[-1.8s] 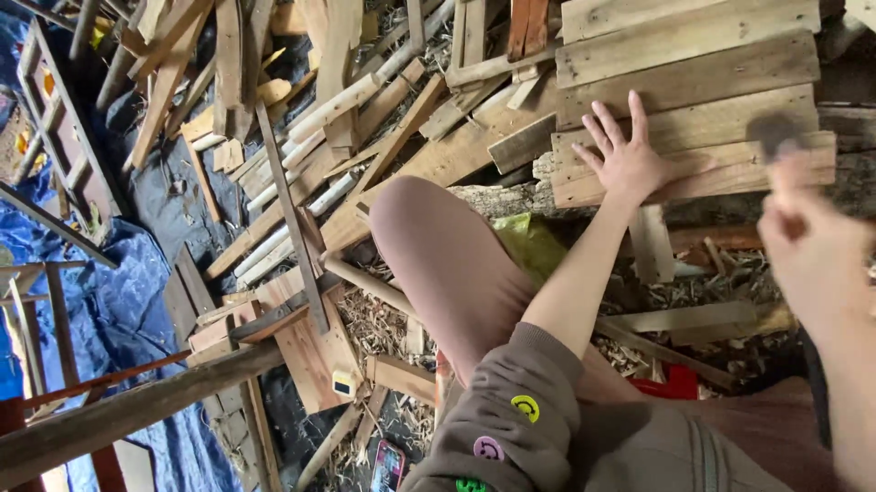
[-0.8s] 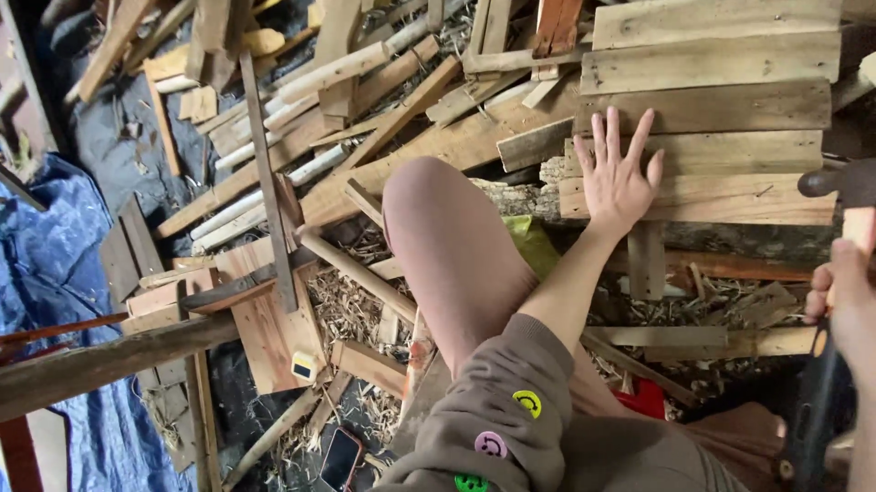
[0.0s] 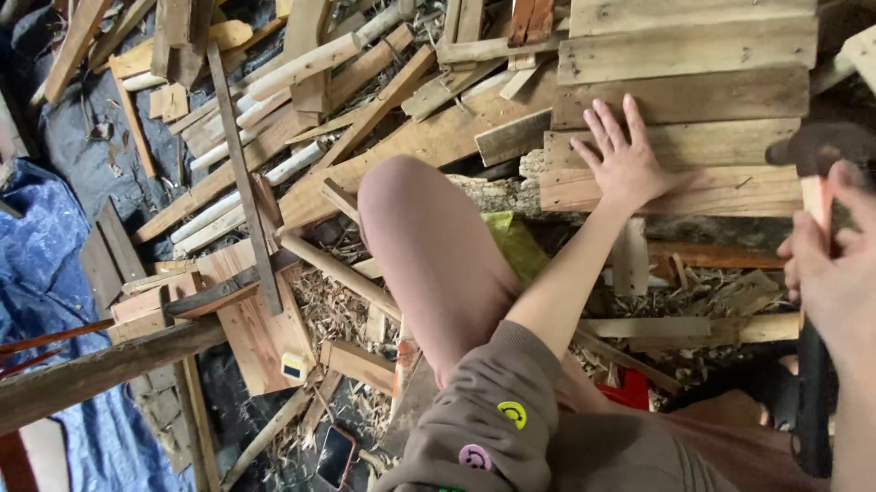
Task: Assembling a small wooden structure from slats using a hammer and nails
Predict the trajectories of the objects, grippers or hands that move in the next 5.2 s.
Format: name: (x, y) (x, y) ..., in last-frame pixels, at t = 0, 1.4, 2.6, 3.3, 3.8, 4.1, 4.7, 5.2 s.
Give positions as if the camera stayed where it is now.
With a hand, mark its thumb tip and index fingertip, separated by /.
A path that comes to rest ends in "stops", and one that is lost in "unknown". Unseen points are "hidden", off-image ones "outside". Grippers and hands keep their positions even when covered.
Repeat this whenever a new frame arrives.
claw hammer with black grip: (817, 280) hidden (829, 257) (807, 281) (805, 273) (797, 269) (807, 273) (791, 278)
left hand: (705, 174)/(624, 94) (705, 169)/(632, 88) (712, 168)/(635, 82) (708, 164)/(636, 82) (708, 165)/(630, 88) (705, 153)/(622, 86) (704, 153)/(626, 82) (711, 153)/(625, 86)

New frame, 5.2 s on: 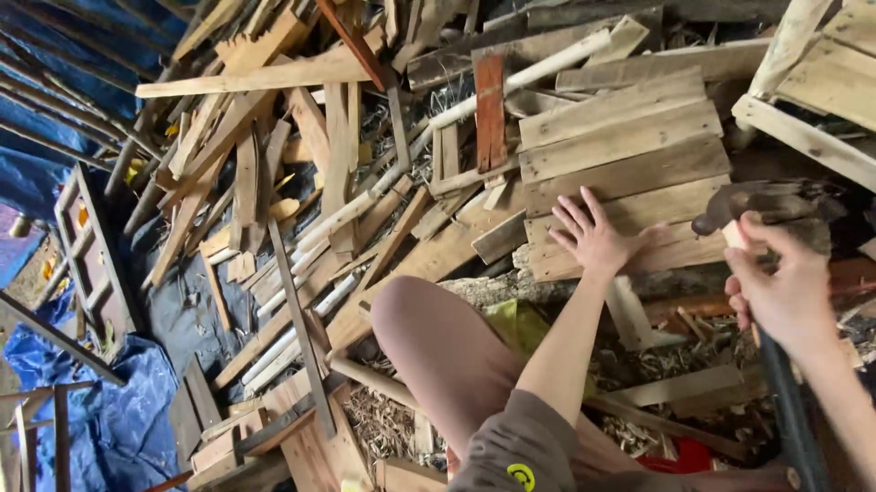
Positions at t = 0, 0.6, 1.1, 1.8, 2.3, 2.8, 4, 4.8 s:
claw hammer with black grip: (764, 325) (773, 317) (740, 315) (749, 304) (753, 293) (769, 336) (797, 295) (790, 327)
left hand: (663, 226)/(579, 187) (663, 229)/(577, 188) (663, 227)/(582, 183) (661, 220)/(581, 179) (664, 229)/(587, 185) (651, 235)/(588, 187) (659, 229)/(587, 174) (622, 286)/(621, 284)
right hand: (731, 251)/(736, 222) (743, 243)/(749, 208) (728, 253)/(727, 247) (738, 251)/(758, 207) (740, 239)/(758, 196) (739, 276)/(765, 212) (785, 257)/(794, 242) (806, 283)/(870, 222)

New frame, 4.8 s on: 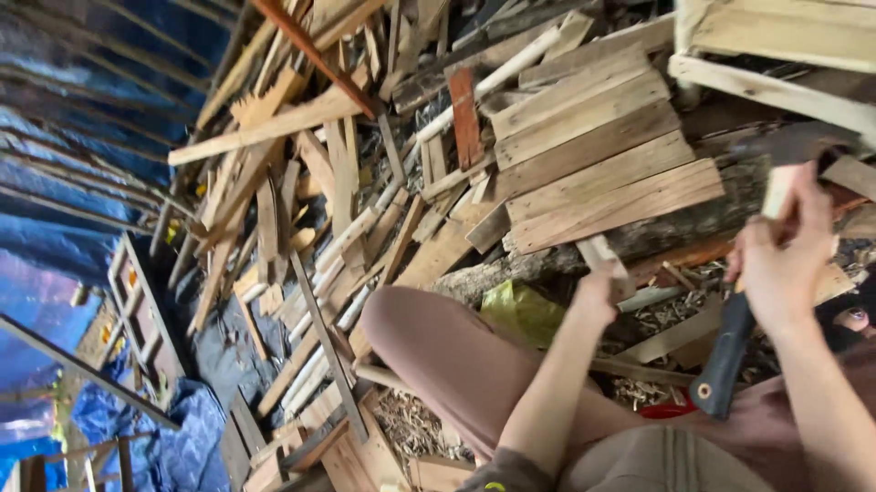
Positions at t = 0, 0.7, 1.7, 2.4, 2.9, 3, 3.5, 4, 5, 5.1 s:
claw hammer with black grip: (753, 273) (786, 257) (795, 276) (723, 287) (726, 272) (737, 271) (721, 270) (722, 257) (720, 241) (716, 246)
wooden panel of nailed slats: (591, 153) (572, 113) (597, 129) (603, 153) (604, 149) (602, 154) (603, 148) (606, 152) (608, 149) (609, 144)
left hand: (615, 267)/(617, 266) (524, 205)/(539, 185) (603, 210)/(625, 207) (619, 242)/(629, 253) (622, 241)/(631, 250) (620, 240)/(630, 254) (618, 238)/(631, 250) stops
right hand: (759, 230)/(799, 163) (793, 218)/(859, 156) (807, 218)/(798, 234) (714, 252)/(716, 214) (720, 224)/(720, 194) (723, 228)/(720, 201) (707, 235)/(706, 228) (712, 210)/(716, 200) (710, 201)/(724, 192) (708, 216)/(720, 206)

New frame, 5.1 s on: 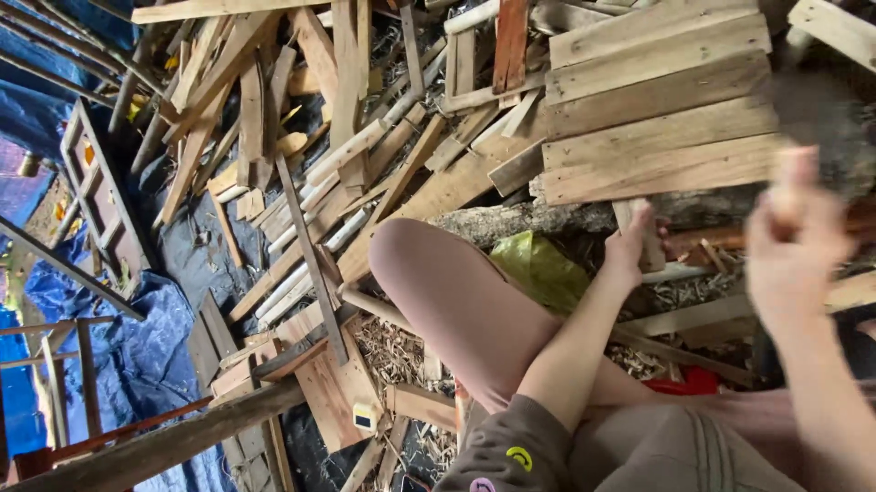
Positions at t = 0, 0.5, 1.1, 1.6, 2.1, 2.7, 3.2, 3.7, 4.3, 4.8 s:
claw hammer with black grip: (783, 239) (839, 281) (860, 268) (843, 265) (825, 268) (815, 269) outside stops
wooden panel of nailed slats: (661, 98) (638, 105) (638, 107) (645, 114) (645, 101) (651, 100) (654, 101) (642, 112) (642, 120) (651, 121)
left hand: (644, 211)/(654, 220) (630, 199)/(639, 210) (608, 202)/(638, 218) (616, 215)/(645, 225) (625, 215)/(636, 251) (596, 231)/(622, 260) (586, 248)/(625, 250) (578, 257)/(615, 259) (584, 253)/(607, 265) (589, 251)/(612, 267)
right hand: (766, 202)/(785, 193) (798, 211)/(842, 180) (816, 201)/(828, 218) (815, 208)/(818, 207) (804, 212)/(803, 231) (813, 227)/(820, 248) (769, 246)/(774, 237) (752, 126)/(781, 122) (783, 106)/(775, 146) (790, 115)/(789, 150)

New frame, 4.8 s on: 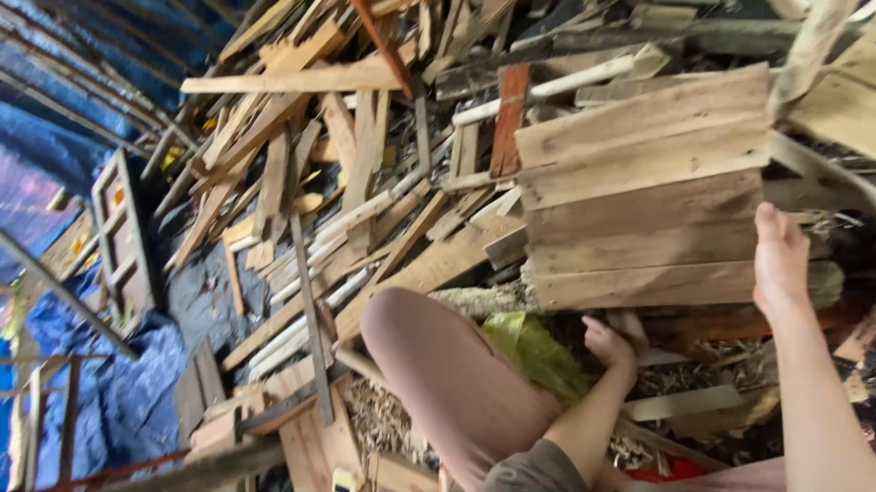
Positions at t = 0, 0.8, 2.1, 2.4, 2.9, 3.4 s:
wooden panel of nailed slats: (643, 202) (634, 193) (664, 249) (696, 234) (682, 238) (738, 203)
left hand: (586, 318)/(609, 336) (581, 282)/(613, 297) (596, 146)/(631, 137) (541, 242)/(568, 228) (549, 305)/(549, 314) (531, 288)/(530, 267)
right hand: (764, 209)/(766, 239) (778, 199)/(791, 197) (719, 232)/(739, 236) (773, 219)/(767, 230) (760, 242)/(781, 219) (849, 252)/(849, 240)

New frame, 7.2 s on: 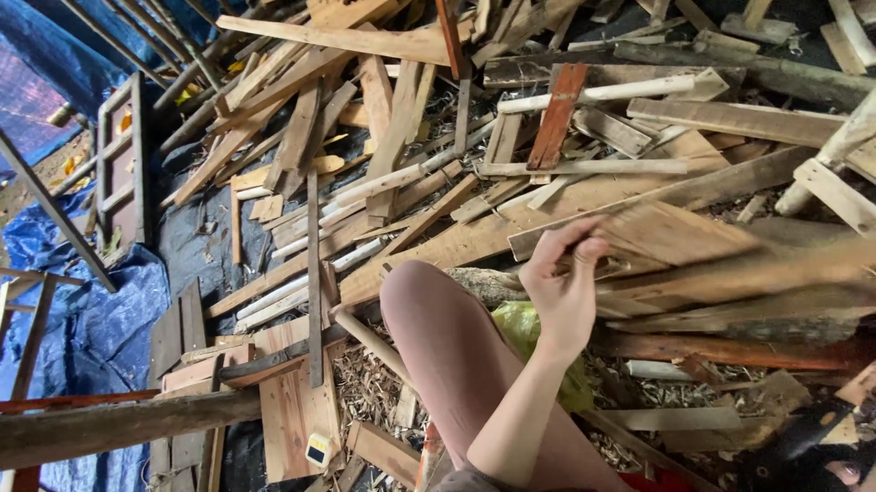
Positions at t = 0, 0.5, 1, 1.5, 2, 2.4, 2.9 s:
wooden panel of nailed slats: (712, 273) (684, 298) (677, 306) (673, 309) (664, 306) stops
left hand: (611, 234)/(609, 219) (697, 271)/(706, 257) (669, 303)/(664, 272) (664, 290)/(664, 283) (665, 284)/(662, 281) (669, 286)/(673, 272) (660, 287)/(671, 281)

